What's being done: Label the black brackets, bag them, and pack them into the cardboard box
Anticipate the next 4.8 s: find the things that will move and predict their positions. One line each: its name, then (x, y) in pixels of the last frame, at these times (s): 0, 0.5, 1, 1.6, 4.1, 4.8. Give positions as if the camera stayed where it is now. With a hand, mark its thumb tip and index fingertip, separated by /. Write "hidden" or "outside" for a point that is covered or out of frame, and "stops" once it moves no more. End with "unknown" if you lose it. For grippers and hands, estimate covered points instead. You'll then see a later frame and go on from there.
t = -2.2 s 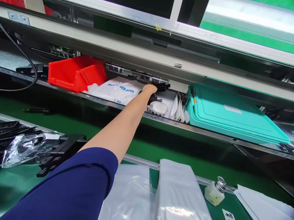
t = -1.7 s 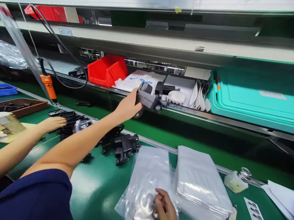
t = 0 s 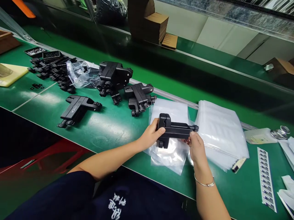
black plastic bracket: (173, 130) (172, 130) (172, 129) (172, 130) (203, 154) (203, 154)
left hand: (166, 127)/(164, 123) (165, 125)/(164, 123) (165, 126)/(164, 122) (162, 122)/(164, 124) unknown
right hand: (191, 131)/(188, 139) (189, 131)/(186, 135) (189, 133)/(185, 135) (191, 134)/(191, 132) (203, 135)/(197, 130) (218, 136)/(208, 132)

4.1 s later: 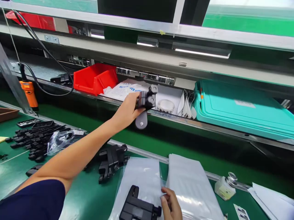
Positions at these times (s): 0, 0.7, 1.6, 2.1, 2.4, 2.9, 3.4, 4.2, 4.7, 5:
black plastic bracket: (145, 103) (158, 196) (154, 190) (152, 190) (151, 190) (151, 190) (150, 190) (154, 192) (152, 188) (146, 162)
left hand: (143, 106)/(143, 96) (154, 190)/(151, 170) (147, 178)/(146, 174) (145, 177)/(145, 175) (143, 174)/(144, 173) (143, 175)/(144, 173) (141, 173)/(143, 172) (144, 181)/(144, 174) (143, 183)/(143, 174) (133, 152)/(137, 148)
right hand: (163, 193)/(161, 189) (172, 191)/(169, 188) (171, 189)/(169, 201) (169, 189)/(165, 200) (168, 191)/(165, 200) (168, 190)/(165, 201) (166, 192)/(164, 187) (171, 191)/(168, 189) (170, 191)/(169, 195) (174, 197)/(165, 189)

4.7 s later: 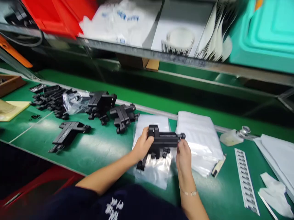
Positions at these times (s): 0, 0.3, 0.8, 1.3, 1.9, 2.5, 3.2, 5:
black plastic bracket: (146, 158) (146, 158) (146, 158) (149, 155) (154, 148) (154, 143) (156, 142) outside
black plastic bracket: (163, 140) (155, 121) (157, 79) (160, 33) (155, 38) stops
left hand: (153, 138)/(153, 131) (138, 111)/(143, 108) unknown
right hand: (179, 143)/(178, 145) (183, 148)/(174, 141) (173, 149)/(166, 144) (156, 157)/(154, 146) (161, 152)/(160, 142) (169, 145)/(168, 146) (171, 143)/(170, 147) unknown

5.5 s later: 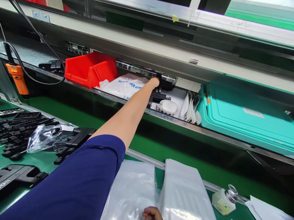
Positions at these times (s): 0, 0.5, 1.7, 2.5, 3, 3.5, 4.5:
black plastic bracket: (158, 81) (161, 89) (161, 89) hidden hidden hidden hidden
black plastic bracket: (16, 177) (16, 177) outside outside outside outside outside

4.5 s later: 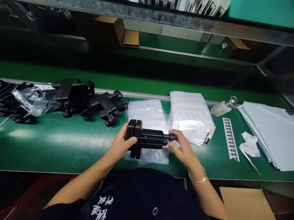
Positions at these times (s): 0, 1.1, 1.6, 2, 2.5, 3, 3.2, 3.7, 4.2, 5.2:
black plastic bracket: (147, 138) (145, 131) (146, 129) (146, 131) (147, 131) (150, 132) (147, 130) (150, 132) (142, 120) (146, 131)
left hand: (138, 137)/(137, 127) (136, 126)/(140, 121) (137, 121)/(142, 119) (139, 128)/(141, 121) (139, 124)/(143, 122) (144, 131)/(144, 121) (140, 125)/(143, 121) (142, 128)/(144, 121) (127, 112)/(138, 116) (137, 122)/(144, 119)
right hand: (170, 139)/(168, 132) (166, 130)/(164, 128) (167, 129)/(167, 126) (167, 128)/(167, 130) (169, 130)/(170, 126) (172, 127)/(170, 125) (170, 129)/(169, 126) (172, 130)/(170, 128) (150, 152)/(147, 143) (170, 129)/(168, 129)

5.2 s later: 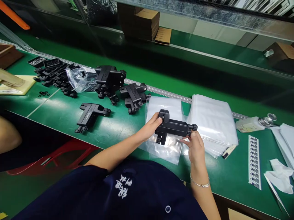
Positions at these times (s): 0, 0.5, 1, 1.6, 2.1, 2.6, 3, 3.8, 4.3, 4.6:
black plastic bracket: (172, 127) (171, 127) (170, 128) (170, 128) (172, 130) (172, 130) (174, 129) (173, 130) (160, 124) (162, 128)
left hand: (161, 117)/(166, 116) (161, 117)/(165, 115) (161, 118)/(164, 115) (160, 118)/(164, 116) (161, 120)/(165, 117) (162, 119)/(165, 119) (167, 124)/(168, 120) (165, 122)/(165, 120) (147, 111)/(155, 114) (150, 113)/(157, 117)
right hand: (191, 132)/(187, 131) (188, 131)/(184, 134) (186, 132)/(183, 131) (188, 132)/(186, 129) (189, 133)/(186, 132) (193, 133)/(187, 133) (170, 135)/(168, 131) (177, 141)/(177, 142) unknown

